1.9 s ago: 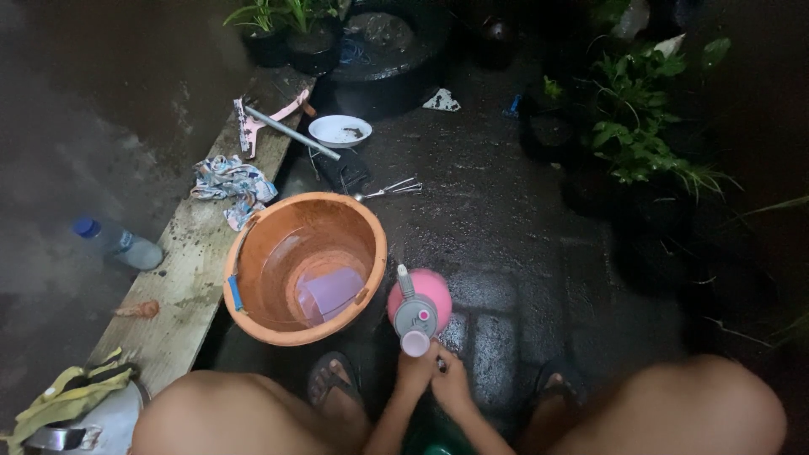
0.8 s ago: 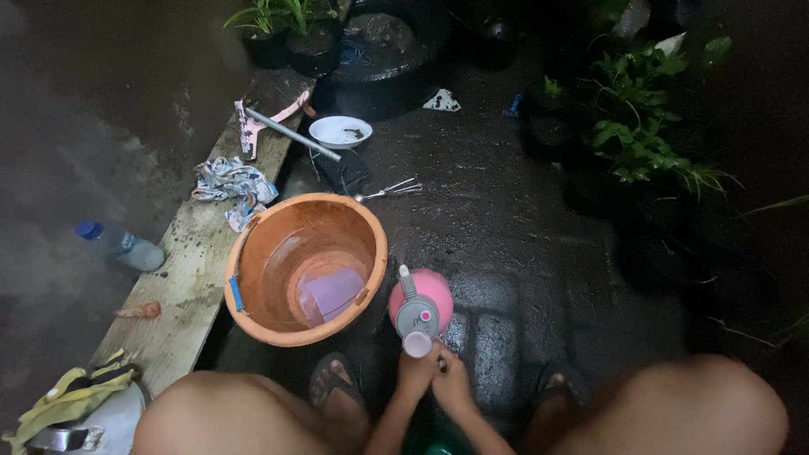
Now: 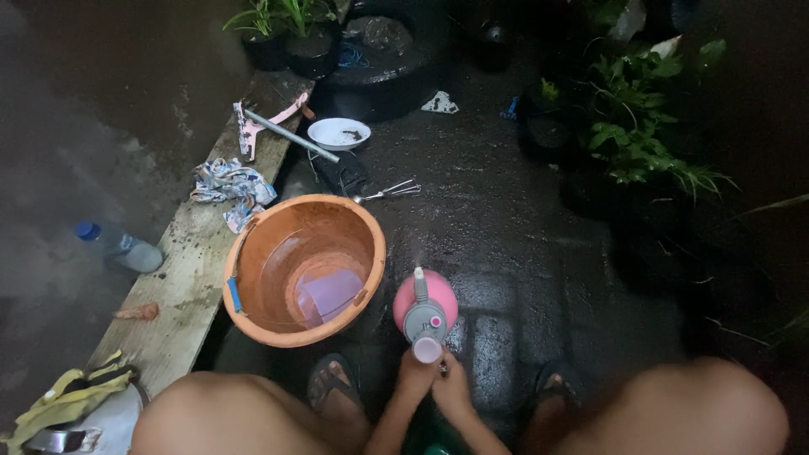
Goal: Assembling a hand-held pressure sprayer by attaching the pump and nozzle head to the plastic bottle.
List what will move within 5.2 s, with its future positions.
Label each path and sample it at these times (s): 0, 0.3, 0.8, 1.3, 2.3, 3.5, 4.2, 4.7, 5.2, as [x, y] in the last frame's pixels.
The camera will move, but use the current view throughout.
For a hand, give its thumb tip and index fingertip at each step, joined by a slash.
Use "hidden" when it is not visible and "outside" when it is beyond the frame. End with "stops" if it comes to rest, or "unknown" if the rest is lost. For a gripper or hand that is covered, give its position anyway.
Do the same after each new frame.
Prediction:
pink pressure sprayer with grey pump head: [425, 312] [430, 313] [441, 316] [447, 320] [444, 316] [411, 318] stops
left hand: [443, 352]/[440, 351] [444, 354]/[444, 357] [452, 359]/[448, 355] [453, 362]/[451, 361] [453, 358]/[450, 353] [432, 345]/[426, 336] [432, 345]/[425, 334] [433, 347]/[432, 340] [435, 350]/[433, 342]
right hand: [431, 362]/[432, 340] [432, 363]/[434, 345] [441, 376]/[436, 365] [444, 379]/[438, 369] [440, 371]/[437, 360] [428, 365]/[421, 341] stops

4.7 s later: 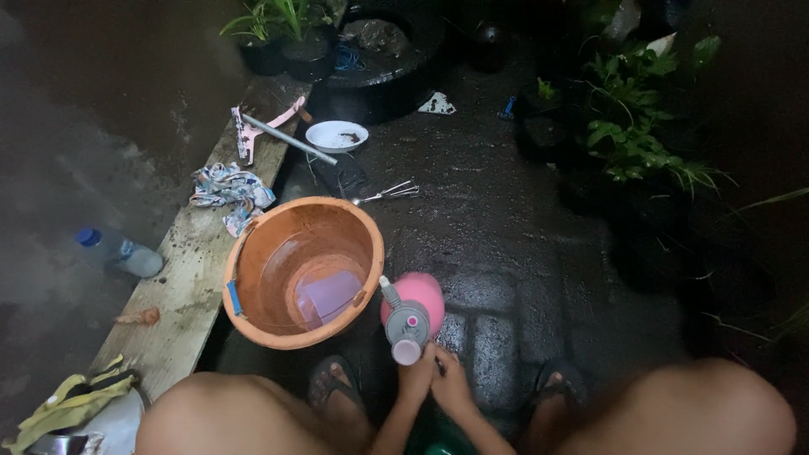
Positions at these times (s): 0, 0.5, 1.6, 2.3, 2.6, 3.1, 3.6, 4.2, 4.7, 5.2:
pink pressure sprayer with grey pump head: [411, 315] [412, 316] [422, 314] [432, 313] [443, 315] [448, 318] [449, 319] [443, 315] [433, 312] [408, 318]
left hand: [431, 345]/[430, 337] [434, 347]/[432, 340] [443, 348]/[439, 348] [449, 354]/[444, 359] [454, 354]/[449, 356] [455, 359]/[448, 354] [454, 361]/[449, 356] [454, 356]/[445, 353] [446, 353]/[443, 356] [432, 347]/[426, 339]
right hand: [432, 362]/[425, 340] [432, 363]/[426, 341] [436, 367]/[433, 342] [438, 368]/[434, 346] [441, 371]/[436, 361] [441, 373]/[438, 364] [441, 372]/[437, 363] [439, 370]/[435, 359] [436, 368]/[430, 351] [430, 365]/[424, 343]

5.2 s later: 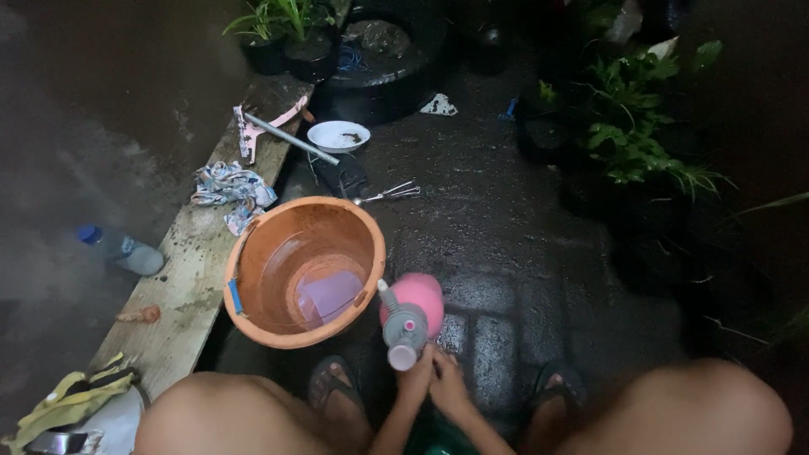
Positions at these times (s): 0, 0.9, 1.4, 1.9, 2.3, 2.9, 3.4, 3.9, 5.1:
pink pressure sprayer with grey pump head: [408, 318] [410, 316] [428, 314] [449, 316] [447, 317] [445, 315] [429, 314] [409, 317] [409, 316]
left hand: [431, 348]/[426, 339] [432, 347]/[426, 338] [447, 351]/[443, 351] [458, 357]/[452, 360] [457, 357]/[453, 362] [456, 357]/[446, 359] [444, 354]/[444, 357] [430, 346]/[426, 339] [428, 343]/[423, 333]
right hand: [429, 365]/[423, 343] [430, 364]/[426, 340] [435, 365]/[435, 344] [441, 371]/[435, 362] [441, 371]/[436, 362] [442, 371]/[437, 362] [435, 368]/[432, 351] [426, 366]/[418, 346] [428, 367]/[417, 346]

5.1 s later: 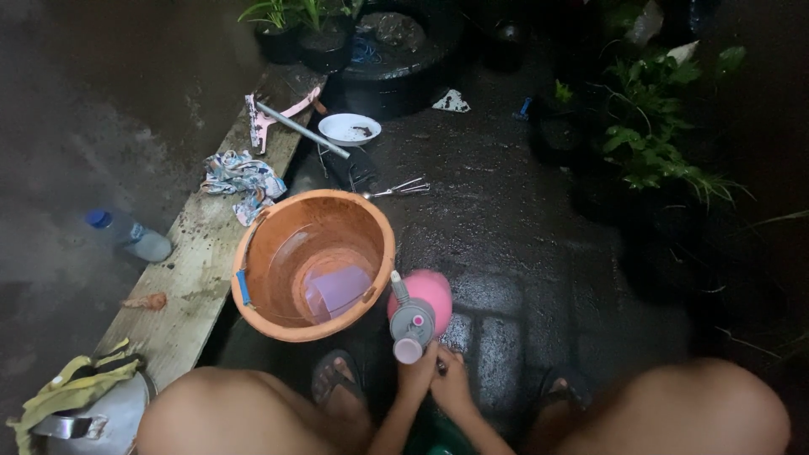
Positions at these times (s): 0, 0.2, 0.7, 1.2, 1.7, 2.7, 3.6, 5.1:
pink pressure sprayer with grey pump head: [416, 313] [416, 313] [417, 310] [426, 310] [453, 315] [459, 314] [432, 312] [417, 314]
left hand: [434, 342]/[429, 332] [435, 342]/[431, 332] [436, 341]/[433, 340] [448, 347]/[437, 342] [461, 359]/[453, 361] [467, 355]/[454, 360] [449, 348]/[439, 351] [439, 337]/[423, 330]
right hand: [433, 365]/[423, 344] [431, 363]/[425, 341] [431, 361]/[426, 343] [435, 361]/[435, 345] [450, 374]/[447, 359] [451, 369]/[443, 358] [433, 361]/[435, 352] [424, 364]/[423, 357]

